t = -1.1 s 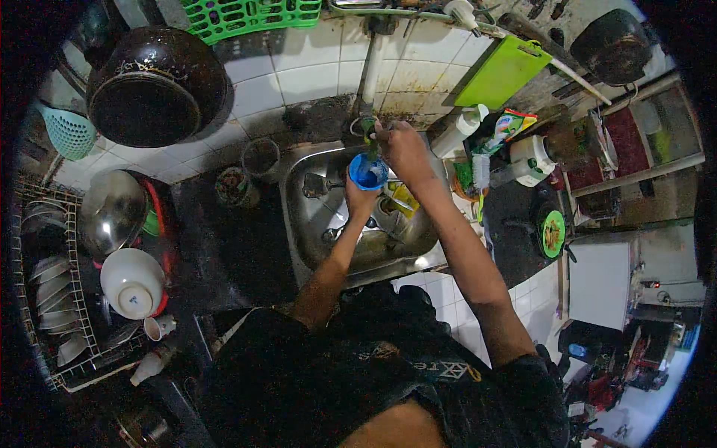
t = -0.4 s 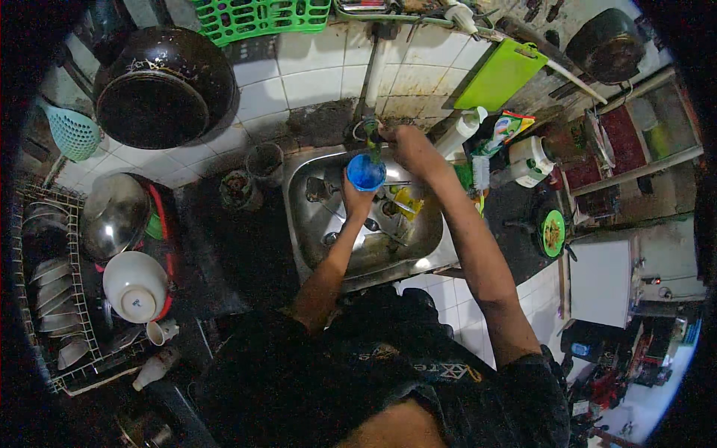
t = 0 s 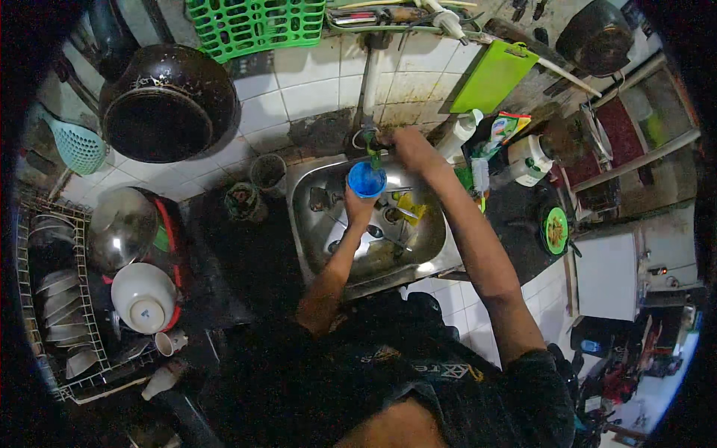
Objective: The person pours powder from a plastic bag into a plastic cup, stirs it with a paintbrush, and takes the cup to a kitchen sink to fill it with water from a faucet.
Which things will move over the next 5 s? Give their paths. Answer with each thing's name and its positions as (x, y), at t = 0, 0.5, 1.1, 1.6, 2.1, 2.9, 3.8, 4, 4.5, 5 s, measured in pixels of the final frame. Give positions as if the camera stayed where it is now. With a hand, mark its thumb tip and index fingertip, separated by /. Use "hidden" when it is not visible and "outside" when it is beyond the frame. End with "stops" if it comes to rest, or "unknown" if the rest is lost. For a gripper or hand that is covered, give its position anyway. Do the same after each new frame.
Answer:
blue plastic cup: (366, 180) (376, 180) (374, 178) (371, 179) (361, 192) (312, 144) (555, 212) (564, 238) (604, 271) (622, 261)
left hand: (384, 190)/(362, 170) (390, 190)/(371, 168) (386, 189)/(367, 167) (386, 191)/(368, 166) (370, 206)/(351, 183) (302, 129)/(334, 97) (550, 250)/(564, 176) (562, 254)/(574, 210) (596, 288)/(611, 263) (616, 277)/(628, 255)
right hand: (398, 144)/(395, 142) (404, 142)/(398, 138) (396, 145)/(391, 138) (395, 143)/(393, 137) (433, 170)/(436, 157) (414, 264)/(413, 265) (491, 297)/(491, 296) (557, 320)/(562, 313) (643, 352)/(652, 350) (659, 309)/(663, 310)

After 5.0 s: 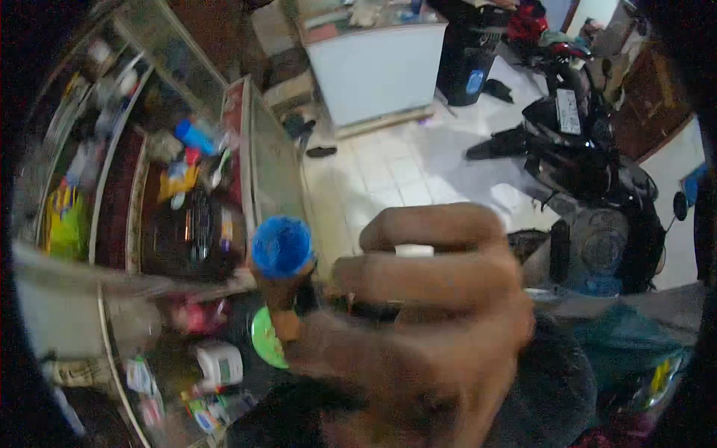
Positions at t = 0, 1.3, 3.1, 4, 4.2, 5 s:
blue plastic cup: (281, 248) (480, 9) (619, 71) hidden hidden (591, 32)
left hand: (319, 255)/(270, 220) (483, 9)/(492, 20) (622, 76)/(621, 71) unknown
right hand: (351, 346)/(354, 351) outside (595, 155)/(593, 158) (636, 53)/(635, 49) (631, 47)/(631, 45) (592, 86)/(592, 90)

